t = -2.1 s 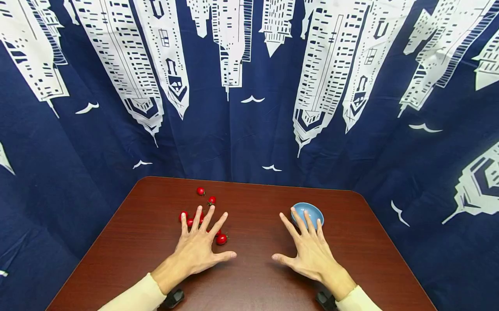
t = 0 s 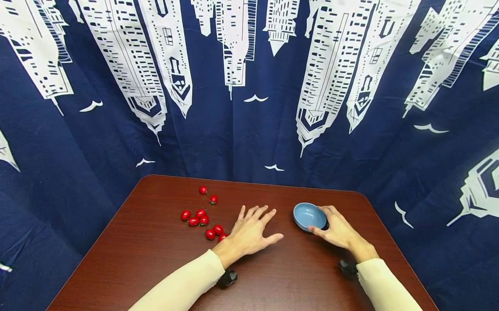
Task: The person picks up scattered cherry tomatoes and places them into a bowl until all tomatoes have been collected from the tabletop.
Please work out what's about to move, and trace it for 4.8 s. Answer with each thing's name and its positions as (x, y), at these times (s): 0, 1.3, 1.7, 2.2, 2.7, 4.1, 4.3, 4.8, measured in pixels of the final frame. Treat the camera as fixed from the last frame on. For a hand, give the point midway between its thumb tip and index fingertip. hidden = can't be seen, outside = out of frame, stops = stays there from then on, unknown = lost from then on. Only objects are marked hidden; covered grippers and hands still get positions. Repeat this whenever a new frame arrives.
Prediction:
small blue bowl: (310, 217) (296, 224) (289, 227) (283, 230) (275, 233) (258, 239) stops
left hand: (284, 223) (290, 221) (284, 225) (278, 229) (270, 233) (249, 240) (245, 238) (233, 240)
right hand: (318, 217) (305, 225) (298, 229) (293, 232) (285, 234) (266, 238) stops

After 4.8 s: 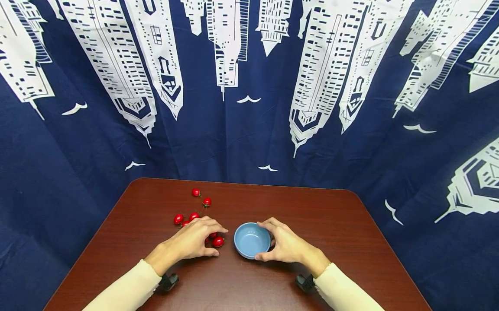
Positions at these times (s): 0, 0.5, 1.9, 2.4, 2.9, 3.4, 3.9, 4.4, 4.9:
red cherry tomato: (218, 242) (218, 242) (245, 227) (255, 229) (257, 230) (254, 245) stops
left hand: (228, 243) (228, 242) (253, 230) (263, 231) (265, 233) (263, 231) (256, 230) (239, 232) (227, 233)

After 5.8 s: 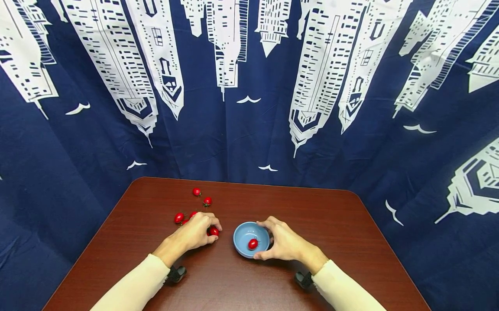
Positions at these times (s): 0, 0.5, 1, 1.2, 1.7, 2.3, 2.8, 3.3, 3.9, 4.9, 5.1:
red cherry tomato: (214, 232) (217, 228) (223, 224) (226, 223) (238, 223) (252, 224) (253, 227) (250, 242) stops
left hand: (224, 233) (227, 229) (233, 225) (237, 224) (248, 225) (263, 227) (263, 229) (264, 228) (262, 228) (239, 231) (232, 234)

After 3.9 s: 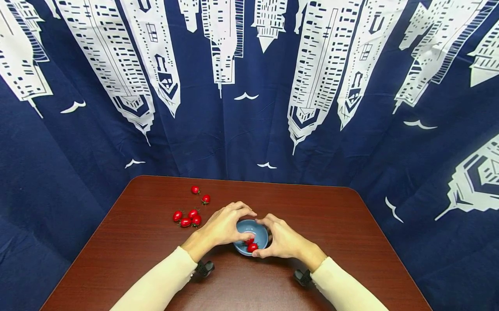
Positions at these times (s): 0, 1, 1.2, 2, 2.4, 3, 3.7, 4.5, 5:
red cherry tomato: hidden hidden hidden (203, 235) (204, 238) (207, 236) (213, 230) (229, 221) (241, 220)
left hand: (260, 226) (237, 229) (230, 232) (215, 238) (213, 239) (215, 237) (222, 230) (237, 222) (248, 221)

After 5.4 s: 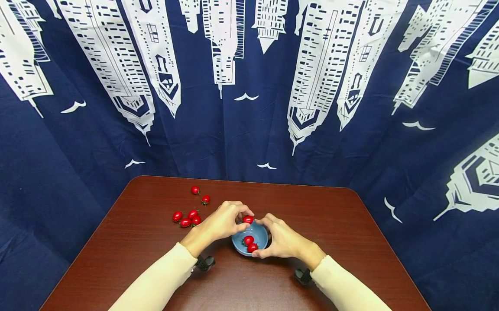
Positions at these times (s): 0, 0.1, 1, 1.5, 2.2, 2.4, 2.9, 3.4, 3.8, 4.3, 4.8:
red cherry tomato: (247, 219) (248, 220) (258, 238) stops
left hand: (256, 221) (256, 221) (256, 221) (240, 220) (207, 218) (198, 217) (187, 219) (187, 218) (184, 219) (183, 219) (182, 215)

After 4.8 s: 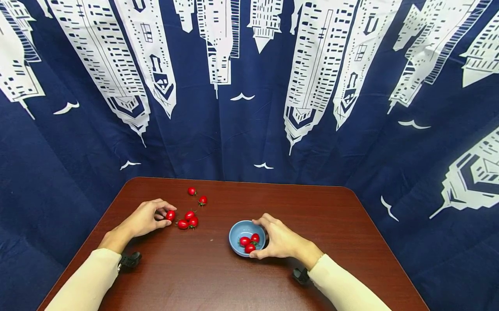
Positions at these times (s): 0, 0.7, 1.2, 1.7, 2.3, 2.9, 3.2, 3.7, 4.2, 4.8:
red cherry tomato: (170, 215) (180, 212) (192, 214) (208, 218) (232, 223) (246, 226) (247, 226) (249, 233) stops
left hand: (178, 217) (187, 213) (199, 216) (216, 220) (240, 226) (253, 228) (255, 229) (256, 225) (254, 224) (236, 221)

